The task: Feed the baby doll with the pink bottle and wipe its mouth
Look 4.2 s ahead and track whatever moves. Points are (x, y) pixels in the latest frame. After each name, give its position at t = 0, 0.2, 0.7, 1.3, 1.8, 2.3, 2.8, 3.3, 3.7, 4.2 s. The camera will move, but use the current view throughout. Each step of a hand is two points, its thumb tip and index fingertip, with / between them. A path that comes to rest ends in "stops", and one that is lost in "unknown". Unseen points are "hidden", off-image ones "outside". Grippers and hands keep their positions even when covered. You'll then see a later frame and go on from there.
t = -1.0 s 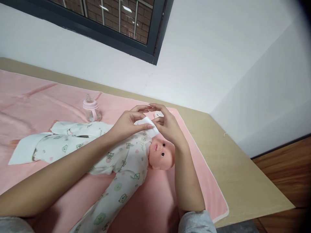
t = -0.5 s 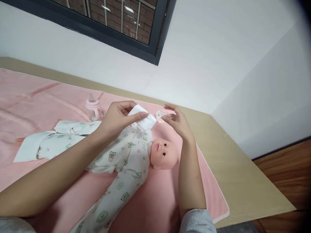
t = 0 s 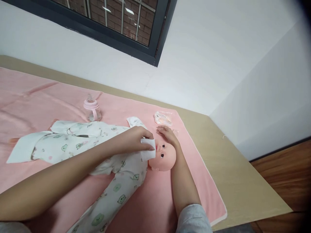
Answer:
folded white wipe: (149, 148) (150, 149) (151, 151) (150, 147) (152, 143) (155, 139) (155, 138) (156, 143) (156, 142) (153, 135)
left hand: (150, 146)/(146, 149) (150, 147)/(147, 150) (149, 148)/(145, 151) (147, 144)/(143, 147) (149, 142)/(152, 144) (148, 140)/(156, 143) (147, 138)/(156, 140) (145, 144)/(156, 150) (147, 142)/(156, 148) (149, 136)/(156, 139)

